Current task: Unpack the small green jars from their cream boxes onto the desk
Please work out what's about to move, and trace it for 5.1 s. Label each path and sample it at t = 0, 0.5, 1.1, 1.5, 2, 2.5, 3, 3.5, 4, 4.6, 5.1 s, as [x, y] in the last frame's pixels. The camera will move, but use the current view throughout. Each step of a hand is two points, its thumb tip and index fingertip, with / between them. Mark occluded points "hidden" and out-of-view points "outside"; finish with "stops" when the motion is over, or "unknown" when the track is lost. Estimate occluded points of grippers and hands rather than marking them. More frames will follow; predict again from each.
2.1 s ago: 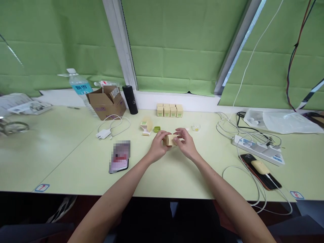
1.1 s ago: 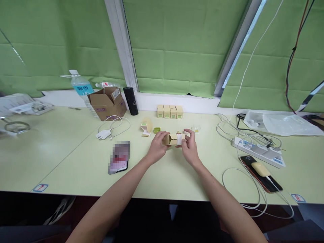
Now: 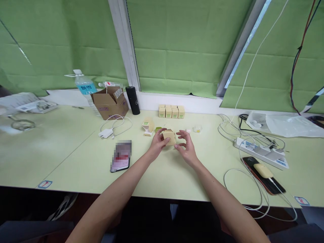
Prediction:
cream box with green label: [169, 137] [172, 141] [172, 139] [172, 139] [166, 136] [162, 133] [166, 132] [174, 136] [176, 137] stops
green jar base: hidden hidden [175, 138] [178, 138] [183, 137] [183, 140] [182, 142] hidden hidden hidden hidden
clear jar cover: hidden hidden hidden hidden [177, 136] [180, 143] [181, 145] hidden hidden hidden hidden
left hand: [170, 137]/[167, 130] [176, 144]/[174, 138] [172, 143]/[175, 132] [171, 144]/[180, 136] [165, 141]/[172, 130] [163, 137]/[162, 125] [166, 131]/[164, 126] [167, 132]/[171, 134] [169, 134]/[174, 137] [177, 142]/[170, 132] [176, 142]/[168, 135]
right hand: [174, 144]/[179, 132] [181, 142]/[176, 138] [182, 141]/[179, 142] [180, 142]/[178, 140] [185, 135]/[187, 139] [186, 139]/[186, 141] [192, 133]/[191, 133] [180, 137]/[175, 133] [181, 138]/[180, 130] [182, 136]/[182, 131] [178, 140]/[180, 132]

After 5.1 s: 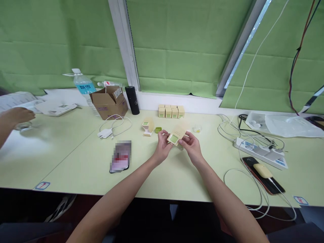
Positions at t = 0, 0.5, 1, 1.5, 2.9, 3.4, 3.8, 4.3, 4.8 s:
cream box with green label: [176, 136] [180, 135] [176, 135] [176, 134] [182, 136] [181, 140] [178, 140] [174, 133] [146, 123]
left hand: [176, 142]/[167, 135] [178, 145]/[170, 135] [174, 143]/[168, 135] [175, 144]/[166, 136] [171, 142]/[177, 141] [175, 139]/[170, 135] [175, 138]/[170, 145] [171, 135]/[170, 137] [145, 126]/[145, 130]
right hand: [179, 140]/[180, 133] [184, 136]/[184, 131] [179, 139]/[180, 132] [176, 141]/[180, 134] [184, 135]/[181, 134] [180, 137]/[181, 136] [178, 139]/[178, 138] [178, 138]/[176, 138] [178, 139]/[176, 143]

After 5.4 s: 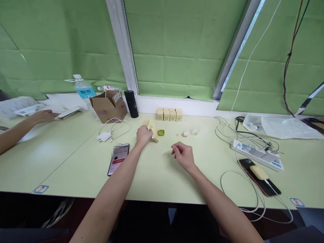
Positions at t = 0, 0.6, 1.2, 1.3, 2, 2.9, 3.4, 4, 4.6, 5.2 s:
green jar base: hidden [180, 143] [180, 143] [180, 143] [180, 143] [174, 148] [182, 141] [173, 144] [161, 135] [164, 136]
clear jar cover: hidden hidden hidden hidden [178, 148] [176, 148] [175, 148] [179, 142] [201, 133] [201, 132]
left hand: [150, 132]/[151, 133] [152, 129]/[152, 137] [152, 137]/[151, 138] [151, 136]/[149, 135] [157, 135]/[156, 139] [175, 153]/[174, 148] [175, 153]/[174, 146] [177, 148]/[175, 136] [166, 136]/[161, 129] [169, 138]/[165, 131]
right hand: [173, 146]/[172, 151] [172, 148]/[171, 151] [173, 147]/[172, 152] [175, 145]/[173, 150] [188, 142]/[185, 140] [177, 147]/[177, 147] [185, 134]/[187, 140] [177, 140]/[179, 143] [200, 136]/[198, 134] [203, 135]/[200, 133]

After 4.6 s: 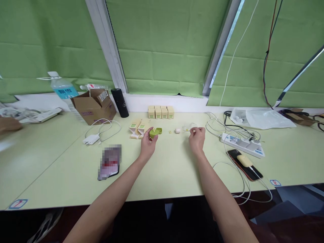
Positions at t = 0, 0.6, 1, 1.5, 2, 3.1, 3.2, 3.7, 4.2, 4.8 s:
green jar base: [153, 133] [156, 134] [159, 135] [160, 142] [160, 137] hidden hidden [161, 138] [159, 136] [158, 135]
small pinkish-white insert: hidden hidden hidden [163, 140] [163, 139] [161, 139] [162, 139] [170, 133] [179, 123] [178, 125]
left hand: [158, 134]/[154, 128] [161, 135]/[157, 129] [162, 136]/[161, 131] [161, 134]/[165, 140] [163, 138]/[163, 134] [159, 139]/[164, 137] [160, 138]/[164, 136] [162, 142]/[162, 135] [161, 140]/[159, 132] [160, 139]/[158, 132]
right hand: [192, 131]/[190, 130] [194, 131]/[192, 129] [181, 128]/[180, 124] [162, 141]/[160, 136] [162, 140]/[160, 135] [162, 142]/[159, 137] [163, 141]/[160, 136] [169, 136]/[168, 132] [180, 125]/[178, 121] [177, 127]/[176, 126]

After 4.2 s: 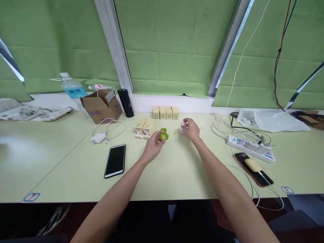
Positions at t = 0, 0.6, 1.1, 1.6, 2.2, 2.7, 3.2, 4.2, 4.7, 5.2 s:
green jar base: [164, 136] [163, 136] [164, 136] [169, 138] [172, 139] [170, 141] [169, 141] [169, 143] [156, 132] [153, 130]
left hand: [165, 140]/[163, 133] [165, 140]/[163, 133] [167, 139]/[164, 132] [170, 143]/[168, 134] [166, 139]/[165, 144] [166, 139]/[163, 146] unknown
right hand: [184, 126]/[183, 122] [182, 128]/[180, 127] [184, 125]/[181, 125] [170, 144]/[168, 132] [169, 145]/[172, 136] [166, 147]/[169, 138] [169, 145]/[168, 137] [173, 141]/[168, 143] [178, 136]/[175, 137] [173, 133]/[171, 134]

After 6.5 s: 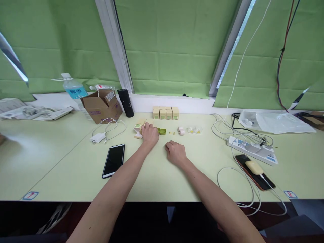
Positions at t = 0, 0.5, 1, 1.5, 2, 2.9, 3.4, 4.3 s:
flattened cream box: [148, 122] [146, 122] [146, 122] [145, 129] stops
cream box with green label: [175, 115] [175, 115] [175, 115] [175, 115] [175, 115] [175, 114] [170, 137] [169, 145]
left hand: [159, 133]/[158, 134] [157, 134]/[154, 133] [159, 132]/[156, 132] [157, 143]/[156, 142] [159, 147]/[160, 148] [160, 147]/[160, 148] [159, 143]/[162, 135] [167, 149]/[171, 141]
right hand: [169, 148]/[167, 149] [169, 148]/[167, 149] [168, 148]/[167, 149] [168, 149]/[166, 149] [182, 126]/[180, 122] [179, 119]/[176, 114] [176, 140]/[169, 132] [169, 145]/[171, 133]

